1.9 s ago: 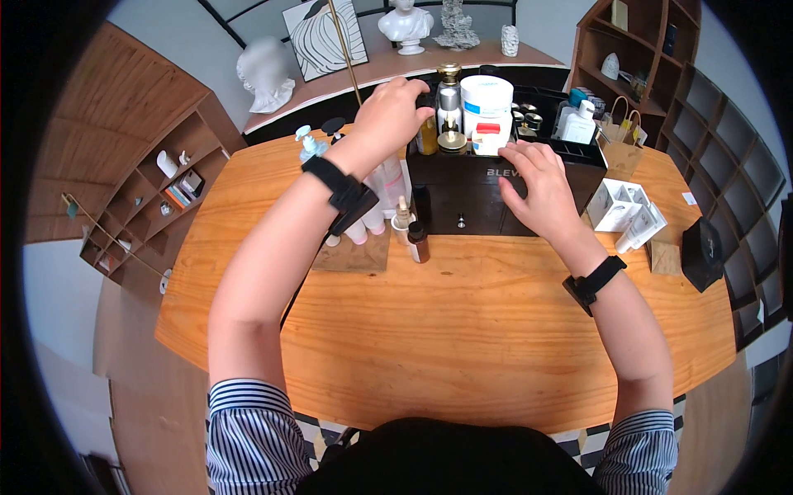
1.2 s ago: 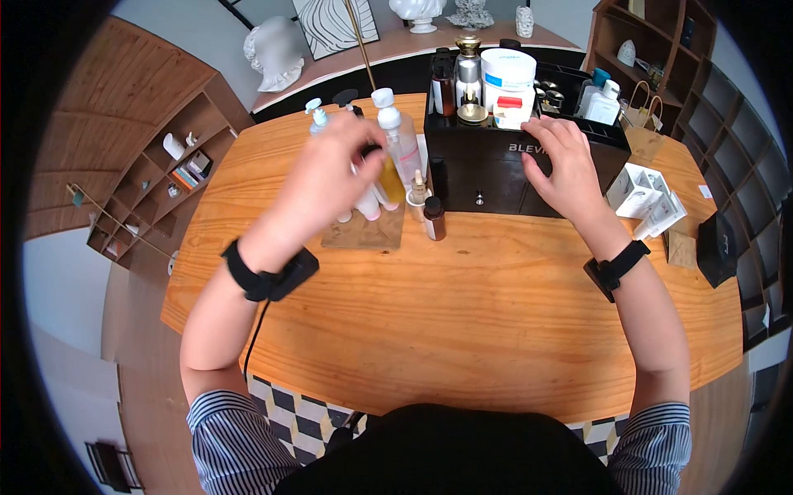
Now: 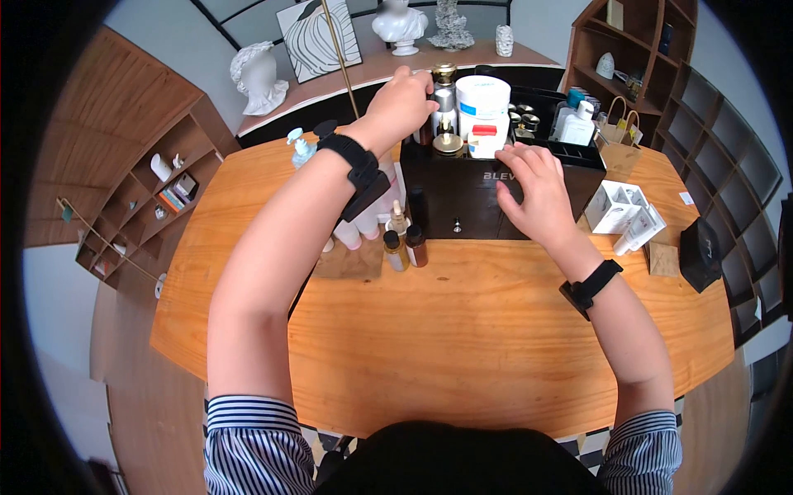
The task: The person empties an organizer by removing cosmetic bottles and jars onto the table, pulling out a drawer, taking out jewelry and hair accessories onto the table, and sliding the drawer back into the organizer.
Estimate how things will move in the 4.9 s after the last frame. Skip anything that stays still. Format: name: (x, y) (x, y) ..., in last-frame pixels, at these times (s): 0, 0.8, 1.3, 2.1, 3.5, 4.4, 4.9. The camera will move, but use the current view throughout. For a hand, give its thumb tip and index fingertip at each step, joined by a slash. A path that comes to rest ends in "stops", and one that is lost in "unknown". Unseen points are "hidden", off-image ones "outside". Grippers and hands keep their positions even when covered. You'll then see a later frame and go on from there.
small brown bottle with black cap: (423, 127) (346, 176) (373, 237) (380, 240) (380, 240) (380, 240) hidden
small dark bottle with black cap: (408, 110) (408, 110) (408, 110) (415, 107) (362, 241) (362, 237) hidden
left hand: (435, 106)/(426, 91) (339, 160)/(335, 146) (377, 227)/(375, 217) (415, 83)/(413, 74) (362, 238)/(360, 223) (360, 206)/(361, 202) (389, 204)/(396, 191)

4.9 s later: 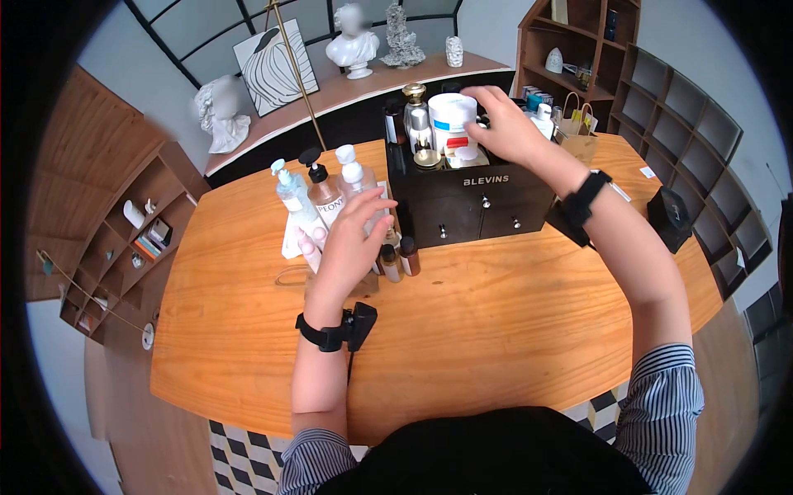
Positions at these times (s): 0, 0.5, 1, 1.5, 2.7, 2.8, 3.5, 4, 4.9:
white jar with blue label: (452, 115) (455, 104) (544, 259) (542, 250) stops
small round jar with gold lid: (426, 158) (426, 158) (426, 158) (426, 158) (437, 176) (447, 231) (439, 264) stops
left hand: (386, 218)/(390, 206) (386, 221)/(391, 209) (395, 226)/(399, 214) (399, 230)/(402, 217) (399, 230)/(400, 217) (400, 230)/(401, 217) (396, 228)/(396, 209) stops
right hand: (466, 127)/(466, 96) (451, 120)/(461, 86) (549, 282)/(554, 256) (526, 194)/(526, 194) (443, 183)/(466, 171) (452, 235)/(472, 218) (435, 248)/(450, 241) (455, 152)/(459, 149) (431, 129)/(449, 112)

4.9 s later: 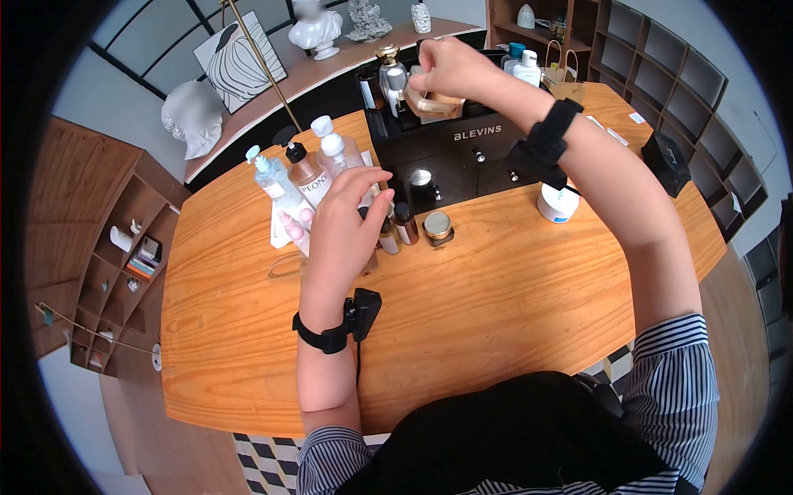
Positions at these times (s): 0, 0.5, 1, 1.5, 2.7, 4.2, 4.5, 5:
square glass cosmetic jar: (432, 101) (485, 231) (475, 222) (488, 218) stops
black jewelry drawer: (478, 152) (478, 152) (478, 152) (476, 153) (484, 169) (484, 176) (487, 179) (492, 190)
left hand: (388, 191)/(385, 177) (388, 192)/(384, 177) (387, 193)/(384, 177) (392, 196)/(391, 185) (403, 210)/(392, 193) (389, 177)/(381, 195) (391, 179)/(379, 198) (394, 188)/(389, 206)
right hand: (411, 86)/(428, 66) (473, 225)/(487, 208) (474, 225)/(482, 216) (486, 181)/(480, 159) (508, 211)/(502, 199) (553, 138)/(559, 152) (557, 147)/(562, 155) (554, 144)/(558, 174)

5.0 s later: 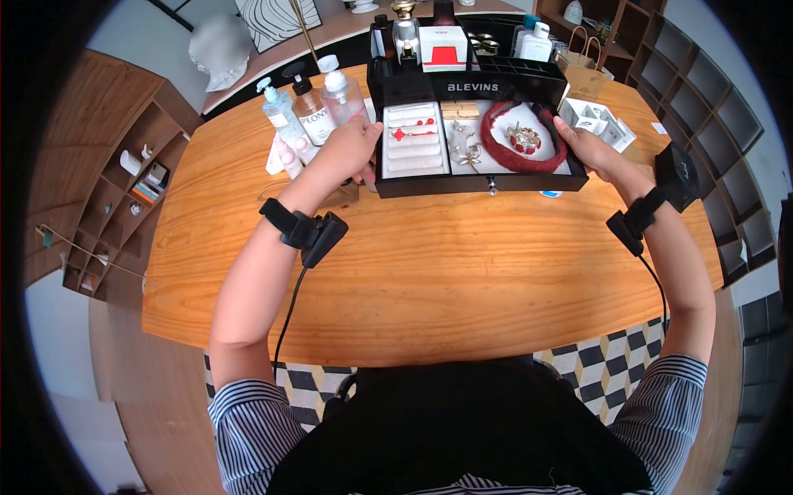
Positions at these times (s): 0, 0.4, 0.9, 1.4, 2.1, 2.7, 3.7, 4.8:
black jewelry drawer: (478, 144) (482, 155) (484, 166) (479, 226) (468, 250) (463, 245) stops
red headband with jeweled hair ornament: (524, 139) (524, 139) (524, 139) (524, 139) (524, 139) (524, 139) (500, 234) (612, 193)
left hand: (380, 123)/(374, 141) (381, 129)/(382, 154) (382, 137)/(382, 143) (374, 207)/(368, 190) (390, 235)/(388, 231) (370, 181)/(372, 196) (385, 163)/(392, 172) (374, 157)/(382, 164)
right hand: (553, 114)/(555, 149) (558, 123)/(560, 156) (564, 144)/(563, 162) (565, 195)/(567, 209) (535, 226)/(572, 266) (537, 200)/(550, 208) (509, 281)/(510, 267) (603, 213)/(620, 214)

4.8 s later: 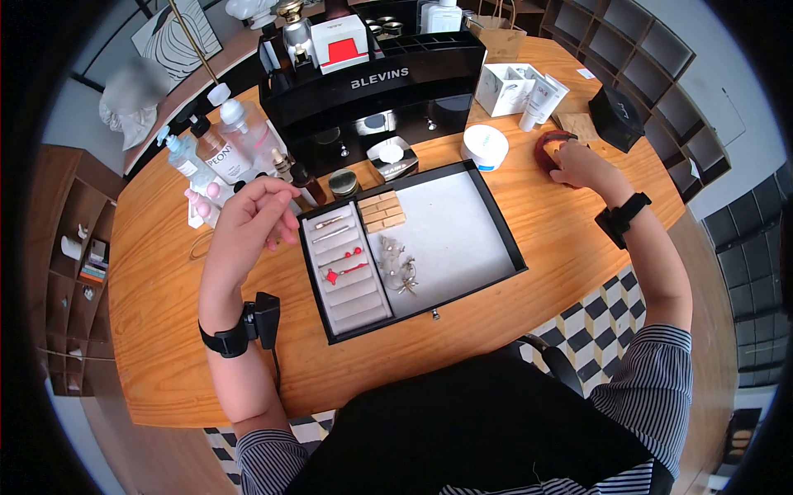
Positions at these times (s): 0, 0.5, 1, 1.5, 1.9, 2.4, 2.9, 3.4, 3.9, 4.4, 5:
beige hair clips: (382, 212) (382, 212) (366, 216) (368, 220) (369, 223) (391, 225) (455, 175) (507, 137) stops
right hand: (549, 174)/(566, 171) (535, 142)/(547, 142) (389, 227)/(377, 208) (386, 224)/(372, 209) (392, 242)/(370, 208) (408, 239)/(384, 202) (516, 128)/(513, 107) (504, 123)/(506, 111) (418, 282)/(400, 284) (419, 259)/(418, 245) (439, 263)/(441, 249)

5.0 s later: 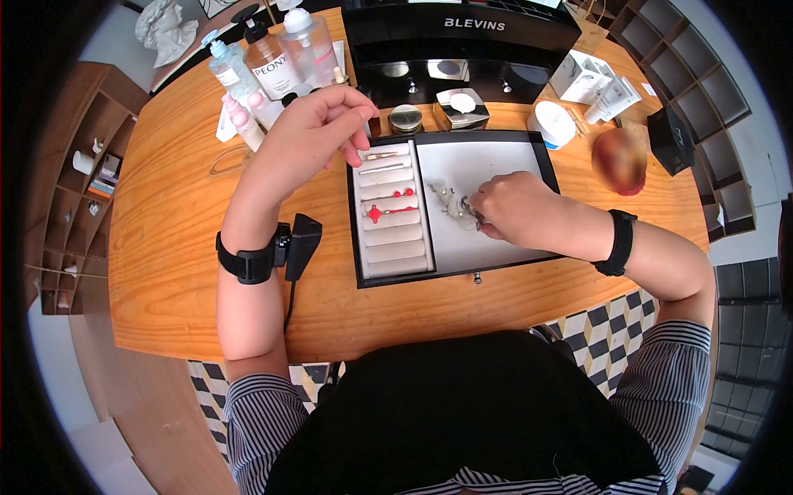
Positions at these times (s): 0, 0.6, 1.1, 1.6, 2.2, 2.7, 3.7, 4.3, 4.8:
silver and pearl hair accessories: (457, 207) (457, 202) (459, 203) (604, 100) (575, 156) (585, 156) stops
red clover bracelet: (380, 214) (380, 214) (380, 214) (380, 214) (380, 214) (380, 214) (476, 160) (488, 142) (484, 134)
left hand: (367, 110)/(373, 117) (366, 110)/(374, 118) (370, 110)/(376, 118) (367, 108)/(374, 116) (366, 115)/(370, 122) (370, 177)/(368, 175) (459, 148)/(455, 139) (485, 119)/(480, 108) (474, 119)/(466, 111)
right hand: (491, 226)/(495, 212) (491, 216)/(467, 187) (495, 220)/(474, 190) (603, 129)/(612, 109) (577, 178)/(590, 164) (490, 216)/(492, 207) (473, 147)/(464, 134) (486, 125)/(481, 115) (482, 128)/(483, 130)

